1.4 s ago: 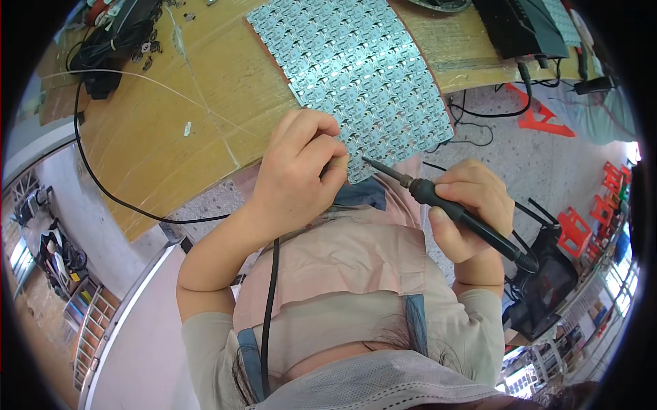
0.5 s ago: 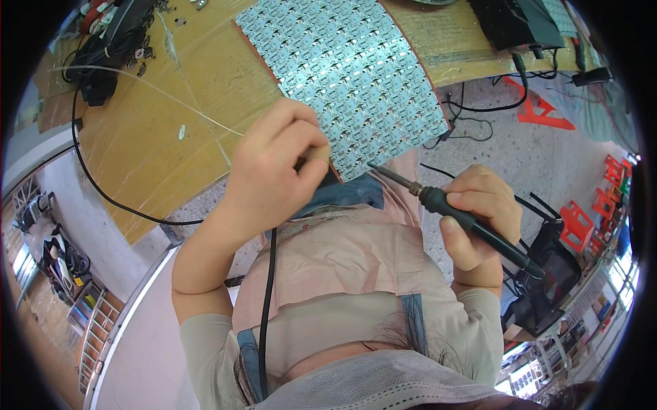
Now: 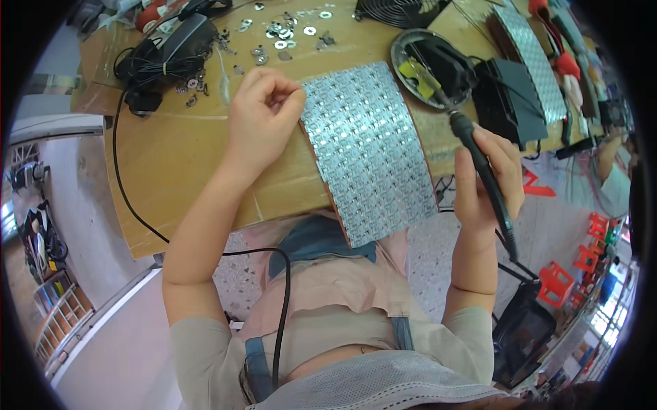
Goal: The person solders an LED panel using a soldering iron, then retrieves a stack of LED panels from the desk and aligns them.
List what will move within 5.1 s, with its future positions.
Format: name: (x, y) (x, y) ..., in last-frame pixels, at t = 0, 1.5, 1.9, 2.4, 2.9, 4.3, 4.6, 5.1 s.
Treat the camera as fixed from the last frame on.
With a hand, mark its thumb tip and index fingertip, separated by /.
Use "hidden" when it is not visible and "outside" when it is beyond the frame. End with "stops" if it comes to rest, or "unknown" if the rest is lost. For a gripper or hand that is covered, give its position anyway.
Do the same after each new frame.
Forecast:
black soldering iron: (473, 152) (416, 100) (414, 103) (417, 114) (425, 126) (423, 123) (433, 139) (427, 145)
thin solder wire: (210, 77) (228, 80) (229, 79) (232, 81) (235, 83) (223, 90) (224, 112) (247, 117)
left hand: (300, 93)/(297, 93) (316, 94)/(312, 90) (318, 95)/(314, 91) (321, 104)/(320, 101) (328, 111)/(325, 107) (326, 98)/(325, 93) (321, 102)/(317, 101) (329, 129)/(325, 122)
right hand: (457, 147)/(476, 133) (402, 102)/(411, 88) (399, 106)/(407, 91) (405, 117)/(413, 102) (414, 131)/(422, 111) (405, 124)/(412, 104) (422, 143)/(430, 123) (413, 148)/(420, 129)

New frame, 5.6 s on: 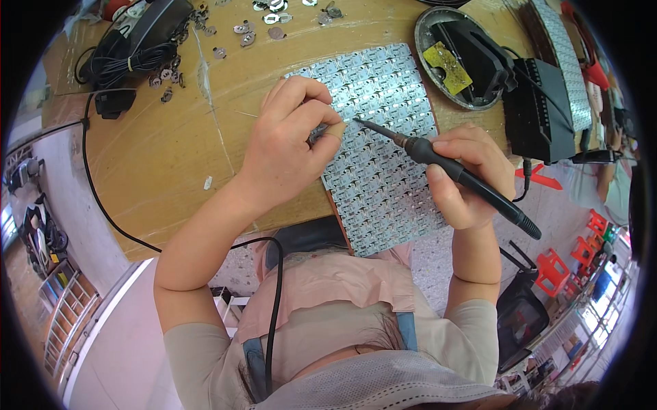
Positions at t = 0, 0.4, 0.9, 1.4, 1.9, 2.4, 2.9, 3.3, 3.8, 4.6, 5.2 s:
black soldering iron: (447, 165) (454, 177) (451, 179) (457, 198) (455, 207) (454, 214) (452, 217) (459, 233) (455, 229) (456, 240) (453, 241)
thin solder wire: (242, 113) (237, 114) (238, 115) (237, 109) (233, 97) (239, 100) (239, 108) (225, 155) (228, 139) (234, 140) (239, 140)
left hand: (331, 127)/(330, 119) (335, 136)/(335, 130) (337, 138)/(337, 133) (343, 148)/(344, 146) (344, 151)/(345, 148) (352, 165)/(356, 160) (351, 166)/(357, 160) (348, 177)/(351, 172) (351, 179)/(355, 174) (359, 191)/(361, 188) unknown
right hand: (430, 167)/(443, 144) (438, 180)/(452, 158) (434, 180)/(447, 159) (441, 196)/(455, 181) (438, 205)/(451, 190) (437, 213)/(450, 198) (435, 217)/(449, 202) (443, 233)/(457, 218) (439, 226)/(452, 212) (441, 240)/(454, 224) (437, 238)/(450, 227)

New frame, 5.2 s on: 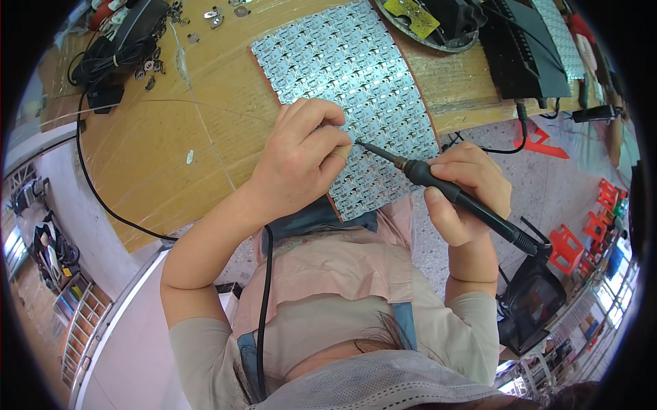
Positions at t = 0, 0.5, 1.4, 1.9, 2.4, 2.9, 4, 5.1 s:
black soldering iron: (447, 189) (450, 200) (454, 218) (451, 223) (454, 232) (459, 243) (457, 242) (452, 59)
thin solder wire: (212, 108) (216, 108) (211, 137) (212, 138) (215, 141) (214, 138) (221, 160) (190, 46)

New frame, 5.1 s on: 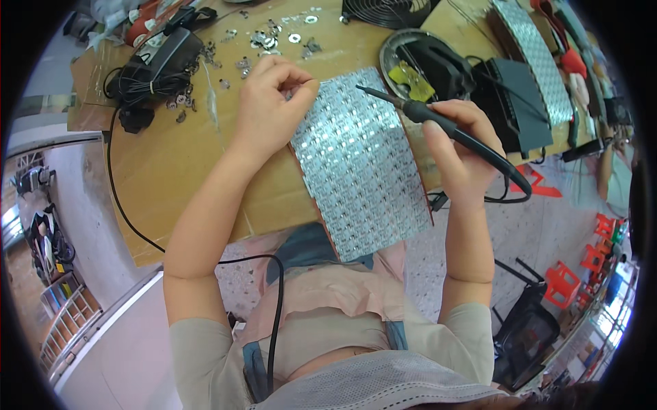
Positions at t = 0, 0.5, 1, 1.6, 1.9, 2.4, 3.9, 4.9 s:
black soldering iron: (439, 123) (416, 91) (410, 93) (417, 106) (417, 110) hidden (431, 143) (433, 156)
thin solder wire: (221, 90) (233, 79) (233, 78) (229, 80) (228, 81) (227, 83) (222, 94) (226, 104)
left hand: (308, 88)/(306, 83) (311, 88)/(308, 86) (311, 89)/(308, 86) (320, 98)/(317, 93) (318, 97)/(316, 93) (327, 106)/(324, 101) (329, 120)/(324, 116) (336, 134)/(335, 126)
right hand: (427, 125)/(438, 110) (400, 92)/(408, 81) (396, 95)/(404, 82) (404, 108)/(413, 94) (406, 114)/(415, 98) unknown

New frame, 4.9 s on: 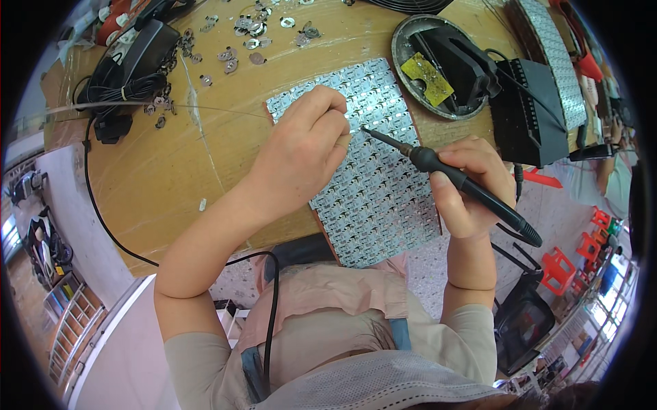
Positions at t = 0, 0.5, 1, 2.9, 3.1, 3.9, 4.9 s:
black soldering iron: (452, 174) (458, 192) (453, 191) (457, 205) (456, 205) (459, 222) (460, 233)
thin solder wire: (210, 109) (210, 116) (216, 116) (219, 118) (220, 123) (229, 138) (234, 159)
left hand: (340, 139)/(340, 131) (345, 146)/(344, 139) (351, 150)/(352, 142) (352, 164)/(346, 162) (353, 164)/(348, 162) (359, 172)/(358, 169) (361, 186)/(360, 185)
right hand: (432, 175)/(446, 155) (441, 190)/(455, 172) (434, 188)/(448, 171) (438, 205)/(453, 189) (437, 204)/(453, 187) (443, 218)/(458, 203) (443, 229)/(458, 215)

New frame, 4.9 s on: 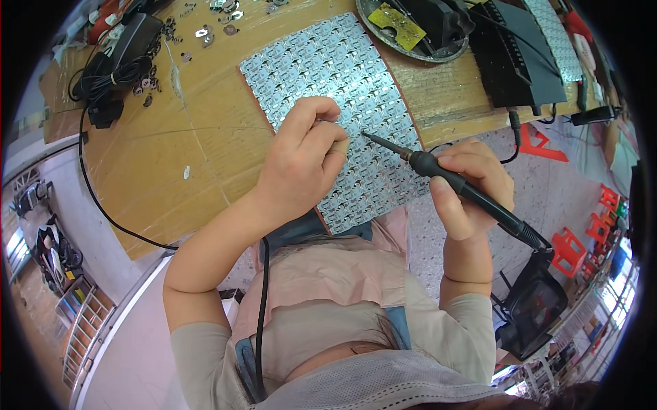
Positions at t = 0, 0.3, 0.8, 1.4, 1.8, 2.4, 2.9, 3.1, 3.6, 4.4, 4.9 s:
black soldering iron: (452, 179) (451, 179) (453, 190) (452, 197) (462, 214) (455, 211) (459, 230) (456, 226) (460, 242) (464, 254) (458, 253)
thin solder wire: (210, 121) (211, 121) (213, 121) (207, 138) (193, 159) (212, 154) (214, 159) (215, 157) (220, 171) (220, 188) (226, 184)
left hand: (341, 140)/(339, 137) (340, 142)/(338, 137) (340, 143)/(337, 138) (351, 152)/(353, 147) (337, 165)/(342, 161) (350, 164)/(352, 162) (360, 177)/(365, 174) (360, 176)/(365, 173) (368, 188)/(372, 183) (365, 208)/(370, 201) (370, 203)/(372, 200)
right hand: (433, 176)/(447, 158) (432, 177)/(447, 159) (434, 186)/(448, 170) (434, 194)/(448, 179) (447, 210)/(460, 199) (437, 208)/(451, 194) (444, 224)/(458, 214) (441, 223)/(454, 211) (444, 238)/(458, 226) (448, 251)/(462, 239) (442, 248)/(455, 237)

